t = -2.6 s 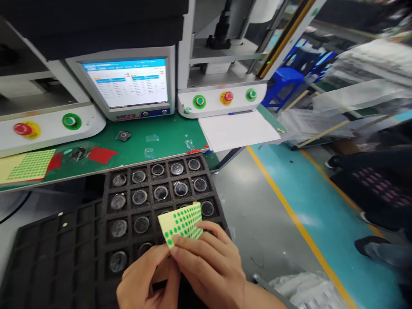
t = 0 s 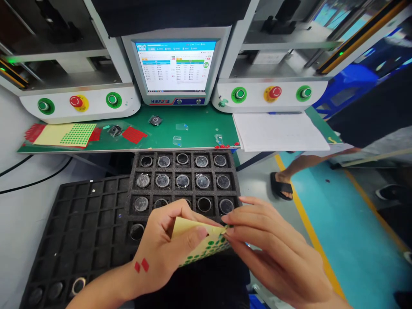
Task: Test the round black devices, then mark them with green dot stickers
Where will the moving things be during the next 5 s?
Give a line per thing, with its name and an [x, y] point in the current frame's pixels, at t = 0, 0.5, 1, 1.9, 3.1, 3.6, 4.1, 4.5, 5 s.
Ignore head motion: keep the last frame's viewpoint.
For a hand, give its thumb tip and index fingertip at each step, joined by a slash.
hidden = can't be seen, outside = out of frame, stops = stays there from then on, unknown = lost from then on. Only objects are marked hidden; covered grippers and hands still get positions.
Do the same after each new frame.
yellow sheet of green dot stickers: [203, 240] [199, 230] [195, 227] [212, 241] [215, 245] [214, 245] [212, 250] [225, 242] [185, 203]
left hand: [212, 226]/[204, 237] [204, 218]/[194, 234] [195, 210]/[180, 227] [215, 227]/[207, 244] [216, 244]/[213, 259] [214, 246]/[213, 260] [211, 232]/[199, 245] [210, 239]/[216, 230] [175, 206]/[175, 212]
right hand: [231, 231]/[228, 237] [228, 222]/[220, 221] [302, 210]/[283, 201] [231, 222]/[234, 224] [238, 234]/[235, 238] [239, 236]/[236, 240] [230, 234]/[228, 233] [252, 202]/[257, 203] [238, 191]/[236, 191]

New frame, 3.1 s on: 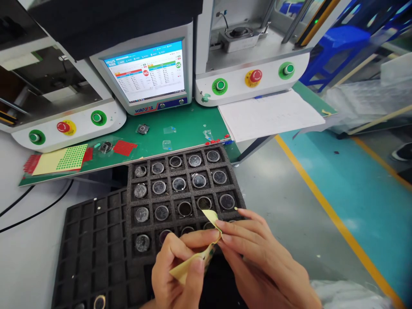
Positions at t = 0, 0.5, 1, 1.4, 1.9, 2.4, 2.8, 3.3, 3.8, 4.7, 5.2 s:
yellow sheet of green dot stickers: [201, 254] [200, 254] [199, 259] [214, 247] [179, 210] [162, 201] [170, 201] [175, 208] [180, 200] [177, 202] [172, 204]
left hand: [199, 254]/[200, 269] [197, 257]/[199, 271] [195, 241]/[189, 255] [196, 248]/[207, 235] [168, 216]/[172, 220] [159, 212]/[156, 213] [164, 209]/[168, 214] [166, 213]/[174, 221] [193, 223]/[196, 227] [197, 231]/[199, 228] [196, 232]/[199, 226]
right hand: [226, 237]/[219, 244] [226, 240]/[221, 246] [217, 239]/[212, 240] [237, 201]/[244, 201] [232, 188]/[230, 188] [239, 208]/[237, 210] [240, 208]/[240, 218] [250, 201]/[250, 205] [218, 228]/[213, 232] [208, 231]/[204, 232] [210, 235]/[204, 235]

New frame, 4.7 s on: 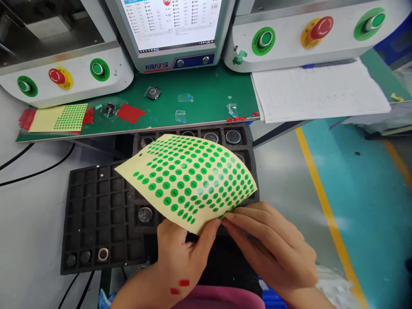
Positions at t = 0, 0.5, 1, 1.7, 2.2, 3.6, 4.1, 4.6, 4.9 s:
yellow sheet of green dot stickers: [190, 180] [185, 182] [175, 187] [189, 181] [168, 162] [197, 183] [187, 168] [208, 168] [219, 173]
green dot sticker: hidden hidden hidden [222, 218] [244, 187] [235, 191] stops
left hand: [212, 216]/[217, 213] [213, 218]/[218, 212] [215, 223]/[212, 214] [211, 216]/[216, 209] [186, 187]/[183, 186] [212, 205]/[215, 203] [211, 204]/[213, 200] [213, 210]/[221, 210] [211, 208]/[215, 214]
right hand: [227, 218]/[225, 219] [230, 223]/[224, 223] [231, 223]/[226, 223] [229, 219]/[224, 220] [246, 186]/[246, 193] [223, 212]/[220, 214] [227, 216]/[220, 213] [222, 214]/[218, 215] [220, 221]/[214, 222]

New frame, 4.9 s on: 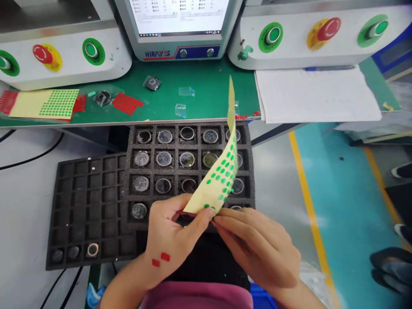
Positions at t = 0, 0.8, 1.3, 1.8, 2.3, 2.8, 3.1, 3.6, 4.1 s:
yellow sheet of green dot stickers: [220, 172] [229, 177] [231, 182] [221, 224] [214, 229] [224, 226] [224, 231] [215, 215] [175, 193]
green dot sticker: hidden hidden hidden hidden hidden hidden hidden [249, 217] [232, 160]
left hand: [210, 207]/[214, 214] [213, 207]/[218, 213] [213, 206]/[216, 214] [217, 226]/[225, 217] [221, 230]/[244, 223] [220, 229]/[239, 228] [217, 225]/[236, 227] [190, 207]/[202, 209] [148, 176]/[142, 175]
right hand: [219, 221]/[213, 222] [222, 230]/[213, 227] [231, 221]/[233, 222] [233, 211]/[234, 216] [233, 221]/[228, 225] [235, 229]/[227, 231] [236, 229]/[228, 231] [255, 203]/[248, 210] [235, 160]/[233, 166]

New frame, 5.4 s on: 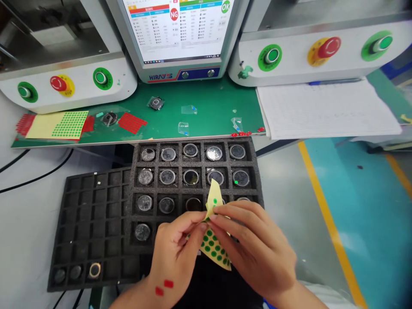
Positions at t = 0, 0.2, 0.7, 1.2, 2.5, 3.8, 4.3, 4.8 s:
yellow sheet of green dot stickers: [214, 228] [213, 230] [215, 231] [216, 224] [215, 249] [197, 214] [203, 218] [201, 223]
left hand: [207, 223]/[221, 219] [204, 226]/[222, 220] [205, 230]/[226, 227] [207, 234]/[227, 235] [224, 223]/[211, 244] [190, 190]/[193, 196] [201, 196]/[205, 206] [207, 201]/[206, 232]
right hand: [216, 221]/[209, 222] [218, 222]/[210, 223] [223, 232]/[213, 230] [230, 235]/[220, 234] [263, 265]/[226, 243] [237, 150]/[237, 155] [230, 172]/[228, 174] [218, 209]/[212, 209]

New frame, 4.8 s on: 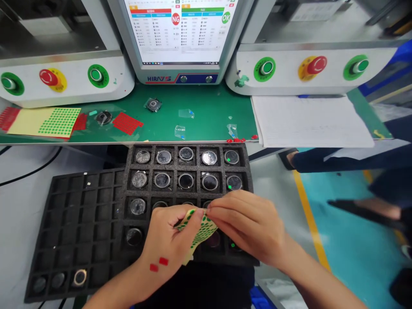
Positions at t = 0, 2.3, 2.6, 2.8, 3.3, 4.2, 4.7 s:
yellow sheet of green dot stickers: [196, 230] hidden outside hidden outside [180, 245] [186, 272]
green dot sticker: hidden hidden hidden hidden [252, 250] [206, 162] [197, 174]

